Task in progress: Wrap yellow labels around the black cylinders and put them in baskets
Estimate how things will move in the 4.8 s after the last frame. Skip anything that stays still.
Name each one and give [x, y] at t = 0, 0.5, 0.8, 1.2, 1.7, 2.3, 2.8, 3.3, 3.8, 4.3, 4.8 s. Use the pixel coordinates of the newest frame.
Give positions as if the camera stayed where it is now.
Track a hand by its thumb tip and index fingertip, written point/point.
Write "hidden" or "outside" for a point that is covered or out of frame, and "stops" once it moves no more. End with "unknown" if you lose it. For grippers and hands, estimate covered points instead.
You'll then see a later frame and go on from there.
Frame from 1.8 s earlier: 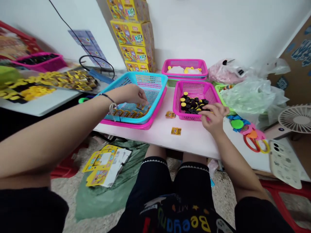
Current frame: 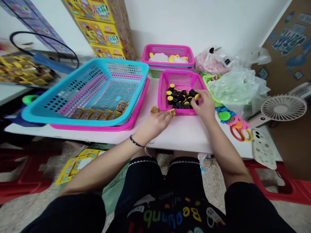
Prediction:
black cylinder with yellow cap: [194, 95] [193, 97] [193, 95] [192, 96] [188, 98] [183, 104] [180, 105] [180, 107] [179, 103] [178, 100] [177, 107]
yellow printed label: [171, 113] [182, 111] [178, 99] [179, 100] [180, 100] [179, 105] [178, 106] [179, 107] [177, 104] [175, 102] hidden
left hand: [167, 121]/[171, 121] [178, 112]/[183, 109] [181, 100]/[180, 95] [179, 98]/[180, 99] [181, 99]/[182, 98] [186, 109]/[185, 100] [186, 112]/[185, 94] [185, 113]/[183, 92] [186, 109]/[179, 84] [187, 103]/[172, 83] [186, 115]/[186, 97]
right hand: [193, 98]/[193, 91] [192, 100]/[190, 92] [192, 98]/[195, 90] [195, 98]/[195, 93] [190, 103]/[193, 96] [186, 110]/[187, 100] [186, 106]/[187, 102] [183, 112]/[184, 102] [185, 107]/[184, 97] [178, 111]/[181, 96] [172, 119]/[176, 107]

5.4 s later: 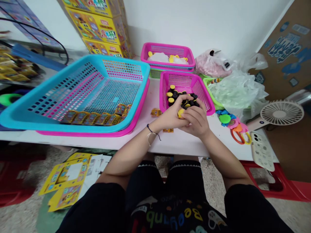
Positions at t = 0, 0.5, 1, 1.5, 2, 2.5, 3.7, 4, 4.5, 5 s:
black cylinder with yellow cap: [182, 114] [184, 111] [125, 90] [111, 108] stops
black cylinder with yellow cap: hidden hidden hidden hidden hidden [196, 101] [196, 98] [196, 100] [187, 106] [187, 110]
yellow printed label: [168, 130] [168, 130] [168, 130] [168, 130] [169, 126] [172, 136] [187, 104] [184, 102] [182, 107] [183, 110]
left hand: [186, 122]/[192, 100] [191, 116]/[188, 100] [132, 98]/[128, 90] [116, 107]/[112, 105] [170, 136]/[174, 130] [174, 150]/[177, 141] [180, 105]/[181, 94] [179, 102]/[180, 91] [190, 113]/[183, 89] [190, 118]/[186, 91]
right hand: [176, 124]/[178, 118] [181, 117]/[181, 111] [193, 104]/[192, 98] [194, 103]/[191, 101] [186, 112]/[190, 109] [195, 104]/[195, 101] [203, 97]/[198, 93] [201, 99]/[198, 95] [191, 111]/[191, 101] [192, 115]/[185, 106]

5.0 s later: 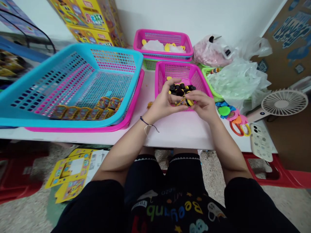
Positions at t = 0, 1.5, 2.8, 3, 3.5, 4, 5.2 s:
black cylinder with yellow cap: [184, 102] [178, 108] [180, 110] [181, 109] [89, 97] [92, 102] [92, 102]
left hand: [187, 110]/[182, 82] [190, 115]/[187, 86] [189, 118]/[193, 91] [188, 114]/[192, 104] [107, 95]/[96, 93] [107, 84]/[87, 56] [156, 117]/[163, 111]
right hand: [189, 107]/[182, 97] [174, 119]/[175, 110] [178, 118]/[177, 110] [177, 117]/[179, 110] [193, 94]/[189, 93] [195, 95]/[191, 93] [187, 94]/[186, 88]

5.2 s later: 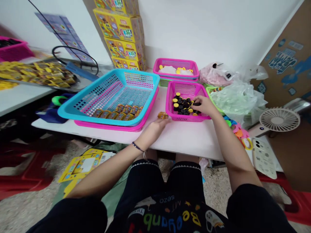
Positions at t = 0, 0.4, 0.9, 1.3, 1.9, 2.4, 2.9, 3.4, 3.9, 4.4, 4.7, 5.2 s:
black cylinder with yellow cap: [196, 102] [211, 100] [199, 106] [198, 106] [197, 107] [194, 108] [189, 110] [189, 109] [187, 114] [187, 112] [187, 112] [186, 110]
yellow printed label: [163, 116] [191, 108] [190, 109] [189, 108] [188, 108] [183, 109] [182, 111] [184, 110] [184, 114] [184, 112] stops
left hand: [164, 124]/[170, 120] [190, 110]/[187, 111] [188, 109]/[185, 115] [187, 107]/[187, 113] [189, 107]/[184, 117] [191, 115]/[188, 106] [190, 114]/[187, 107] [187, 115]/[189, 101] [190, 120]/[189, 102] [187, 117]/[189, 104] [187, 116]/[189, 105] [189, 115]/[184, 98]
right hand: [192, 107]/[191, 102] [206, 100]/[213, 98] [204, 103]/[209, 110] [201, 105]/[206, 111] [198, 107]/[204, 111] [194, 110]/[200, 114] [192, 111]/[198, 117] [195, 110]/[197, 105] [188, 118]/[189, 106] [188, 114]/[189, 108] [190, 114]/[190, 108] [188, 114]/[188, 105]

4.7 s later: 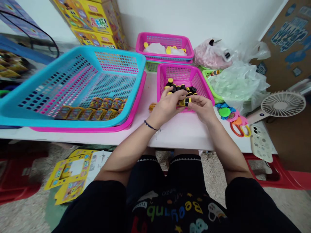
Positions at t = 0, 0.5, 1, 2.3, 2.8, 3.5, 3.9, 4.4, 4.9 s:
black cylinder with yellow cap: [185, 102] [183, 100] [182, 101] [180, 110] [149, 104] [85, 99] [85, 103] stops
left hand: [184, 106]/[186, 93] [186, 105]/[180, 85] [190, 105]/[179, 84] [188, 118]/[188, 93] [160, 107]/[158, 106] [99, 91]/[89, 90] [159, 135]/[163, 133] [156, 114]/[161, 111] [158, 118]/[164, 114]
right hand: [188, 104]/[187, 98] [186, 104]/[185, 94] [181, 112]/[181, 99] [179, 116]/[174, 111] [178, 116]/[178, 108] [184, 103]/[186, 94] [189, 97]/[186, 95] [179, 102]/[181, 98] [191, 94]/[187, 88]

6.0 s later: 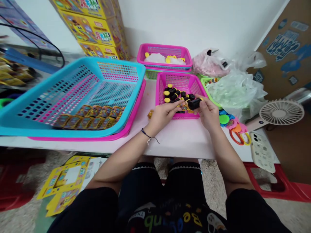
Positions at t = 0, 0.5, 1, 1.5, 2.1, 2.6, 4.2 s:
black cylinder with yellow cap: [195, 104] [191, 104] [185, 111] [182, 107] [180, 115] [177, 115] [74, 101]
yellow printed label: [184, 106] [184, 108] [179, 113] [176, 109] [177, 118] hidden hidden
left hand: [180, 108]/[184, 101] [182, 111]/[186, 104] [184, 116]/[184, 110] [182, 112]/[180, 107] [190, 124]/[184, 106] [185, 119]/[178, 99] [84, 98]/[80, 99]
right hand: [201, 102]/[194, 96] [191, 109]/[190, 99] [186, 116]/[186, 107] [183, 120]/[182, 99] [176, 124]/[179, 113] [174, 124]/[172, 115] [183, 116]/[181, 114]

